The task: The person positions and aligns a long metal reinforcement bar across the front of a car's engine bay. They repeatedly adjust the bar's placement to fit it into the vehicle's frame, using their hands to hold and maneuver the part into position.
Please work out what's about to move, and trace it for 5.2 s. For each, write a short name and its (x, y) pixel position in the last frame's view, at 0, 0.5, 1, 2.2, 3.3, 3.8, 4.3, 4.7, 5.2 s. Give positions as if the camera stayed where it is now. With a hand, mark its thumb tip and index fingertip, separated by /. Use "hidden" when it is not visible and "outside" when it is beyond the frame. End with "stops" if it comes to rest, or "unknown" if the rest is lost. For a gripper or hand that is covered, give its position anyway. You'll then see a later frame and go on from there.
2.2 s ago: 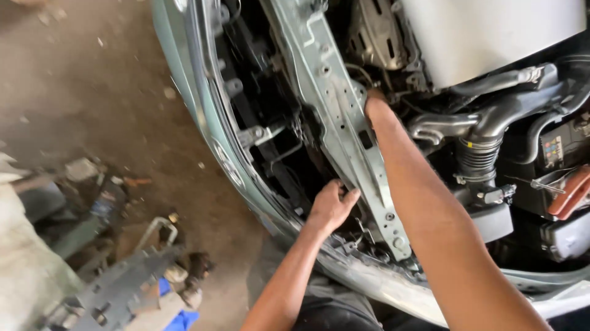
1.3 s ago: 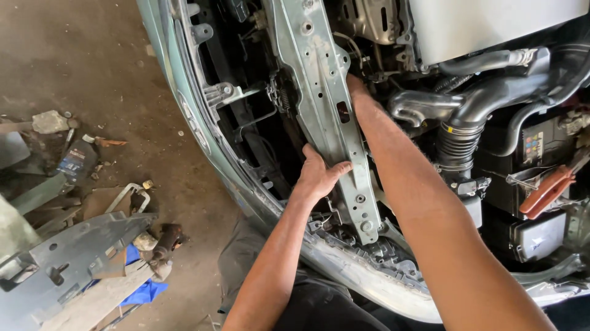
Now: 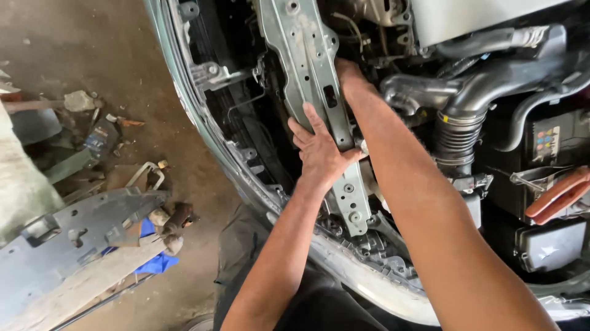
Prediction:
long grey-green metal reinforcement bar: (302, 44) (305, 49) (303, 52) (297, 36) (293, 47) (290, 52) (294, 36) (294, 26) (275, 38)
left hand: (361, 156)/(299, 108) (360, 161)/(294, 108) (362, 162)/(294, 110) (357, 152)/(289, 104) (349, 154)/(283, 99) (349, 162)/(282, 108) (350, 149)/(287, 92) (345, 143)/(286, 83) (338, 141)/(278, 86)
right hand: (325, 59)/(322, 66) (324, 58)/(324, 72) (334, 64)/(326, 62) (322, 12)/(315, 24) (326, 218)/(362, 190) (324, 221)/(363, 195) (331, 217)/(368, 201) (320, 214)/(357, 198) (316, 213)/(357, 197)

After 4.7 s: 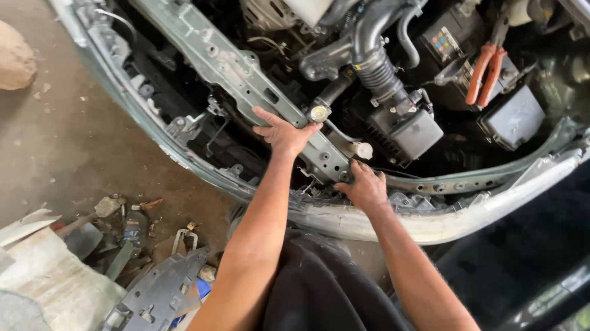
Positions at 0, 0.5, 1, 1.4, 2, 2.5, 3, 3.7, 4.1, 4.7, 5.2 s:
long grey-green metal reinforcement bar: (231, 67) (224, 83) (222, 75) (206, 51) (218, 55) (223, 56) (215, 54) (207, 34) (214, 37) (216, 38) (217, 44)
left hand: (319, 123)/(250, 108) (313, 125)/(246, 114) (264, 136)/(240, 120) (180, 61)/(150, 22) (186, 49)/outside (188, 51)/outside (185, 49)/outside outside outside outside outside
right hand: (336, 187)/(355, 158) (333, 189)/(354, 158) (325, 189)/(350, 158) (236, 97)/(263, 64) (221, 95)/(264, 71) (188, 89)/(216, 55) (229, 89)/(252, 74) (180, 46)/(216, 12) (183, 47)/(215, 19) (185, 46)/(213, 28) (191, 51)/(219, 31)

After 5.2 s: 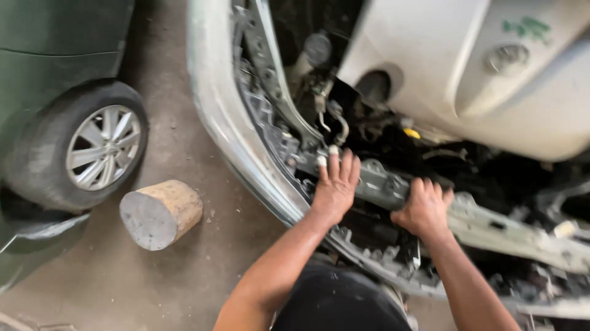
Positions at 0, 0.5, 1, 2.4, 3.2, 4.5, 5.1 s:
long grey-green metal reinforcement bar: (449, 217) (457, 223) (459, 212) (453, 212) (442, 209) (450, 238) (443, 239)
left hand: (346, 185)/(359, 160) (309, 177)/(321, 145) (314, 188)/(323, 154) (334, 169)/(325, 151) (343, 157)/(333, 142) (332, 180)/(322, 160) (337, 165)/(327, 158)
right hand: (396, 212)/(415, 183) (397, 220)/(416, 190) (473, 224)/(479, 219) (374, 189)/(374, 192) (369, 180)/(370, 195) (381, 199)/(374, 201) (378, 204)/(369, 207)

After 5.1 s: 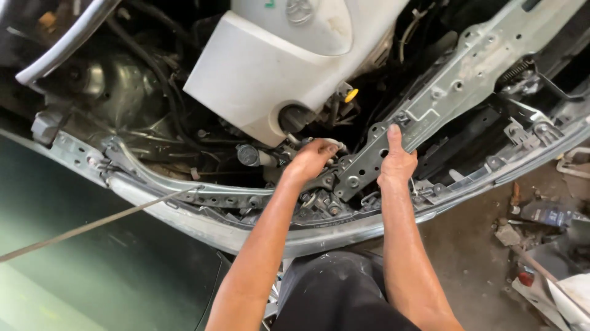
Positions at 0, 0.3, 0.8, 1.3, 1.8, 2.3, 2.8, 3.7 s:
long grey-green metal reinforcement bar: (473, 63) (476, 58) (477, 56) (472, 57) (469, 47) (467, 43) (463, 33) (444, 8)
left hand: (339, 149)/(332, 151) (342, 192)/(333, 169) (344, 188)/(332, 166) (349, 181)/(333, 164) (369, 166)/(348, 124) (391, 154)/(361, 117) (388, 155)/(355, 121) (371, 145)/(330, 104)
right hand: (394, 125)/(401, 127) (392, 126)/(398, 127) (392, 124)/(396, 127) (390, 123)/(394, 128) (386, 114)/(385, 123) (433, 61)/(503, 34) (429, 54)/(503, 20) (408, 35)/outside

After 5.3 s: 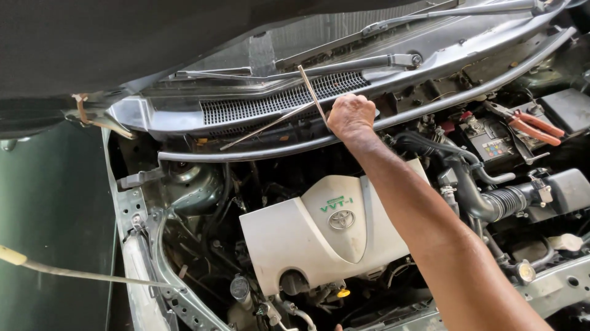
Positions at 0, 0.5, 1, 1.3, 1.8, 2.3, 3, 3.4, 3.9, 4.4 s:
small dark bolt: hidden hidden (335, 181) (321, 263) outside outside hidden hidden hidden hidden
right hand: (331, 113)/(340, 111) (326, 109)/(340, 107) (334, 186)/(335, 171) (320, 272)/(319, 252) outside outside outside outside outside outside

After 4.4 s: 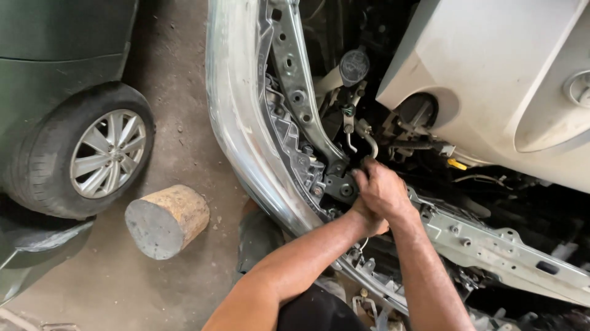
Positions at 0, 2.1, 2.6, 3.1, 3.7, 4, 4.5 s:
long grey-green metal reinforcement bar: (491, 251) hidden (516, 263) (501, 253) (501, 248) (505, 249) (505, 245)
right hand: (355, 171)/(364, 164) (370, 209)/(364, 199) (356, 204)/(354, 196) (347, 195)/(349, 187) (343, 194)/(349, 187) (350, 195)/(347, 188) (345, 198)/(348, 190)

